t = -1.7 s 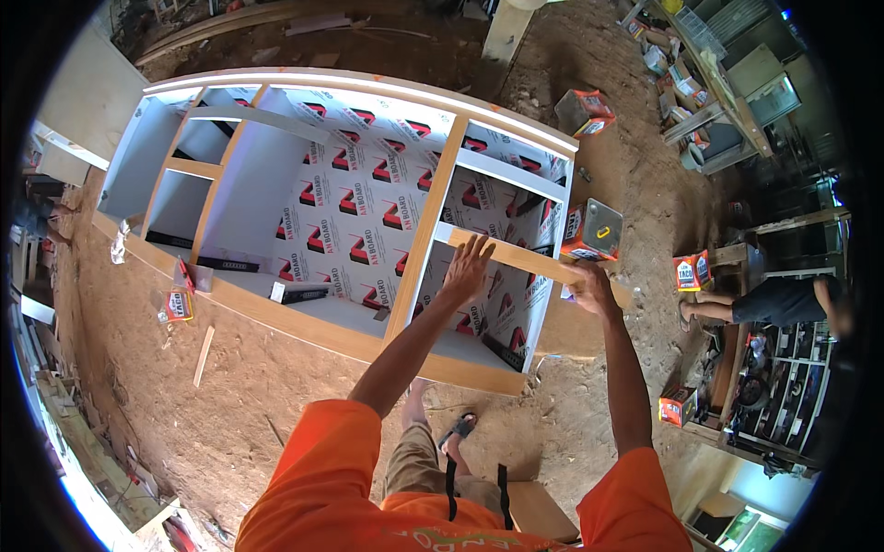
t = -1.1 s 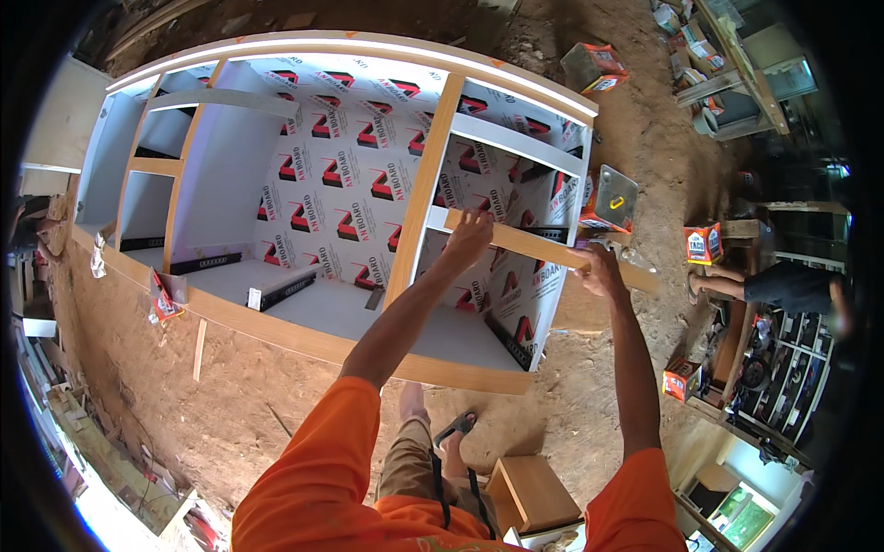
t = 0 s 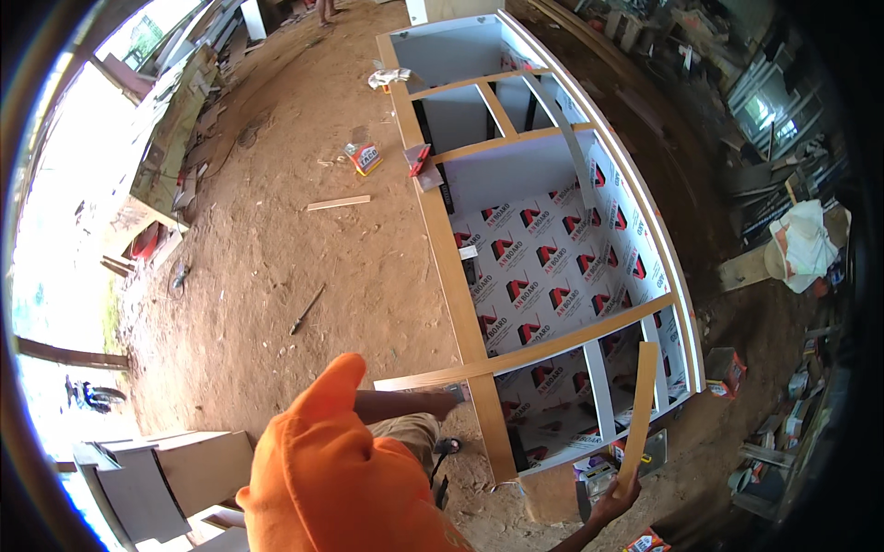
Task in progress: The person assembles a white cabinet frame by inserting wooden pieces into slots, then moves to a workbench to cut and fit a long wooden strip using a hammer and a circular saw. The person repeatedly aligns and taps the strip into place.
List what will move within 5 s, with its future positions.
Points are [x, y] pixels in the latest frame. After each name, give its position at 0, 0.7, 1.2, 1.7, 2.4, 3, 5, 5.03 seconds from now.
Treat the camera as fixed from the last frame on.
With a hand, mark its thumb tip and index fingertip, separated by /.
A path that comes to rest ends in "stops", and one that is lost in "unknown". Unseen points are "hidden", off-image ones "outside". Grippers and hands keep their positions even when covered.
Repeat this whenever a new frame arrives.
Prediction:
narrow wood-grain laminate strip: [639, 418] [545, 403] [474, 380] [285, 176] [393, 117] [395, 80] [452, 151] [452, 151]
left hand: [437, 419]/[443, 415] [383, 480]/[380, 467] [355, 437]/[363, 401] [259, 367]/[269, 318] [281, 234]/[290, 218] [346, 140]/[373, 134] [361, 169]/[368, 174] [365, 171]/[371, 176]
right hand: [613, 482]/[636, 469] [496, 495]/[527, 482] [357, 446]/[408, 443] [191, 208]/[219, 183] [341, 62]/[378, 72] [362, 39]/[382, 47] [342, 227]/[343, 234] [337, 238]/[338, 244]

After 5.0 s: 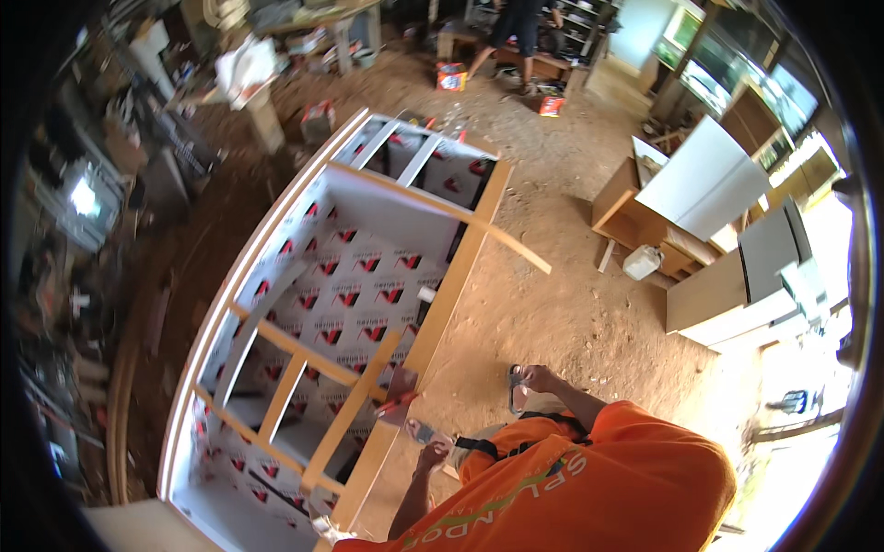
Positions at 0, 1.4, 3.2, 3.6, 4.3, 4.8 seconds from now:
left hand: [446, 450]/[442, 445] [564, 267]/[559, 271] [699, 332]/[694, 330] [729, 381]/[725, 381] [691, 514]/[688, 513] outside
right hand: [520, 380]/[521, 377] [641, 318]/[639, 320] [672, 395]/[670, 395] [669, 414]/[663, 416] [650, 530]/[650, 526] outside

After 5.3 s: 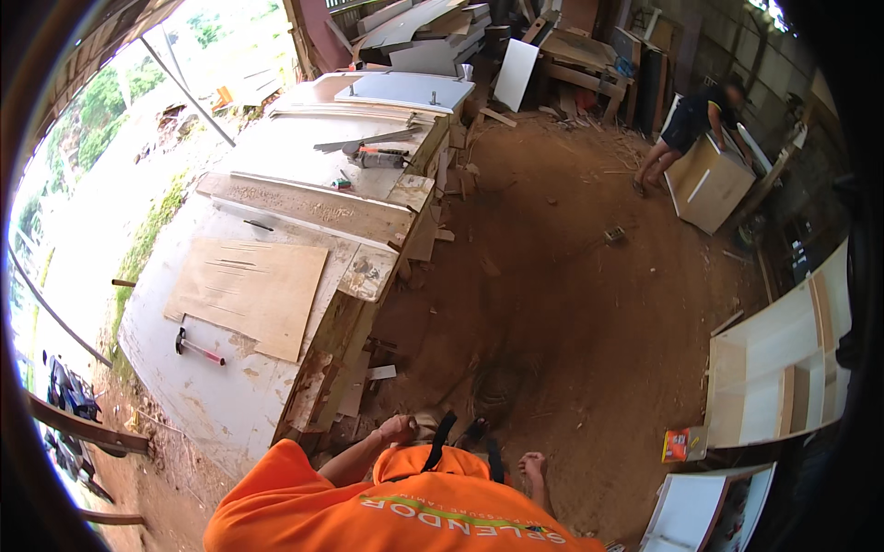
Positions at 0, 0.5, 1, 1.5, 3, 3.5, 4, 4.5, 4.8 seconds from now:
wide wood-grain laminate sheet: hidden hidden hidden hidden hidden [429, 63] [447, 36] [459, 40] [460, 40]
white cloth rag: hidden hidden hidden hidden [467, 65] [458, 72] [467, 39] [489, 36] [495, 52]
left hand: [411, 422]/[414, 417] [466, 326]/[465, 324] [479, 204]/[477, 208] [493, 251]/[487, 254] [471, 71]/[465, 75] [459, 74]/[457, 78] [466, 34]/[465, 37] [501, 25]/[503, 28] [512, 44]/[513, 46]
right hand: [525, 456]/[524, 456] [548, 374]/[548, 373] [549, 309]/[549, 307] [581, 241]/[581, 242] [549, 116]/[550, 118] [511, 88]/[513, 89] [457, 59]/[457, 65] [439, 53]/[440, 57] [444, 39]/[439, 43]

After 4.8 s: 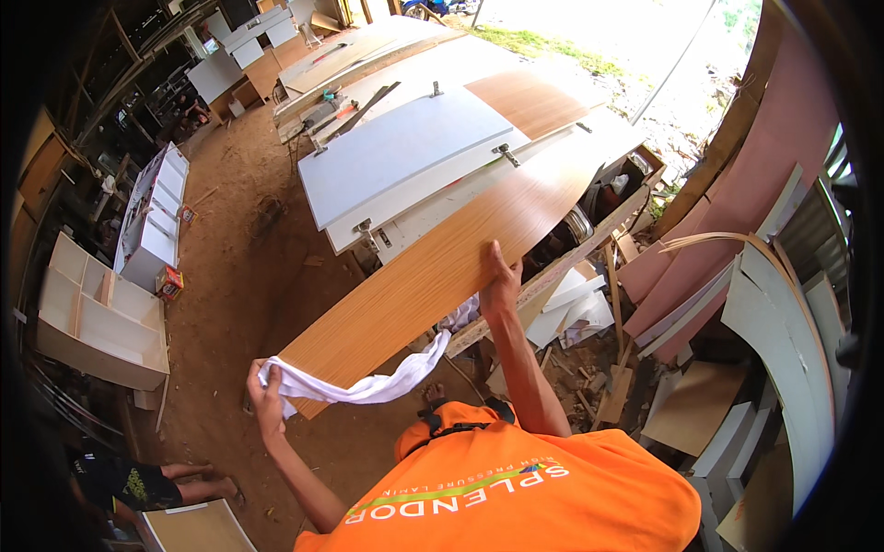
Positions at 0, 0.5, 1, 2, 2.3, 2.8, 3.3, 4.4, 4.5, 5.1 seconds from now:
wide wood-grain laminate sheet: [439, 269] [584, 260] [687, 285] [208, 305] [165, 320] [149, 373] [135, 304] [125, 200] [126, 194] [169, 139]
white cloth rag: [376, 388] [422, 330] [439, 317] [454, 306] [454, 306] hidden hidden hidden hidden hidden
left hand: [276, 364]/[277, 369] [397, 309]/[395, 307] [471, 310]/[462, 297] [339, 369]/[349, 348] [262, 355]/[273, 347] [189, 397]/[196, 400] [154, 351]/[154, 355] [149, 216]/[151, 214] [150, 211]/[152, 210] [177, 164]/[177, 160]
right hand: [498, 243]/[499, 235] [696, 250]/[701, 219] [714, 309]/[730, 298] [375, 375]/[372, 366] [278, 357]/[276, 346] [218, 375]/[211, 355] [177, 325]/[169, 308] [150, 228]/[156, 203] [150, 225]/[156, 199] [180, 178]/[193, 158]

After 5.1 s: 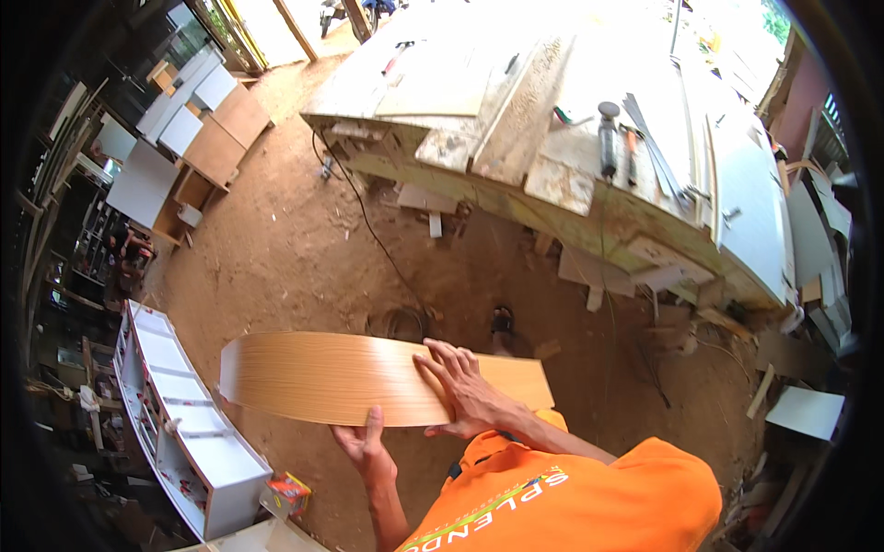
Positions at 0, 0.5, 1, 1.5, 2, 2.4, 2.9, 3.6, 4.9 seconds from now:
wide wood-grain laminate sheet: [380, 381] [430, 36] [366, 54] [351, 94] [353, 71] stops
scored plywood sheet: [442, 76] [442, 76] [442, 76] [442, 76] [442, 76] [453, 73] [450, 69] [463, 68] [481, 65]
long T-shaped wooden jig: [525, 108] [525, 108] [525, 108] [542, 103] stops
left hand: [376, 410]/[341, 394] [406, 96]/[391, 97] [342, 33]/[346, 29] [336, 106]/[332, 108] [393, 119]/[387, 111] [409, 125]/[382, 111] [405, 126]/[377, 115] [401, 99]/[380, 113] [419, 84]/[401, 87]
right hand: [428, 433]/[420, 356] [463, 159]/[482, 105] [479, 123]/[501, 111] [447, 176]/[468, 179] [452, 185]/[470, 193] [452, 173]/[468, 180] [464, 121]/[487, 114] [475, 113]/[487, 122] [487, 109]/[495, 117]

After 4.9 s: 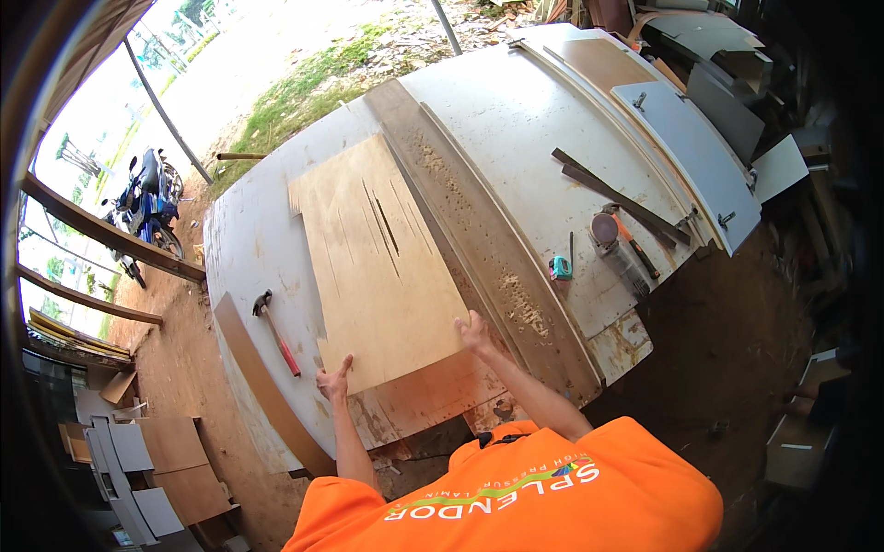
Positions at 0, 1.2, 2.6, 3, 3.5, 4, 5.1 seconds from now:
long T-shaped wooden jig: [486, 248] [486, 248] [486, 248] [485, 261] [496, 266] [493, 274] [451, 267]
left hand: [352, 357]/[331, 369] [366, 374]/[343, 371] [475, 421]/[452, 417] [465, 421]/[462, 427] [461, 426]/[462, 438] [507, 415]/[493, 420] [507, 339]/[464, 339]
right hand: [455, 320]/[464, 315] [463, 348]/[473, 322] [637, 338]/[644, 334] [623, 330]/[636, 326] [642, 320]/[644, 327] [657, 357]/[665, 356] [627, 262]/[636, 247]

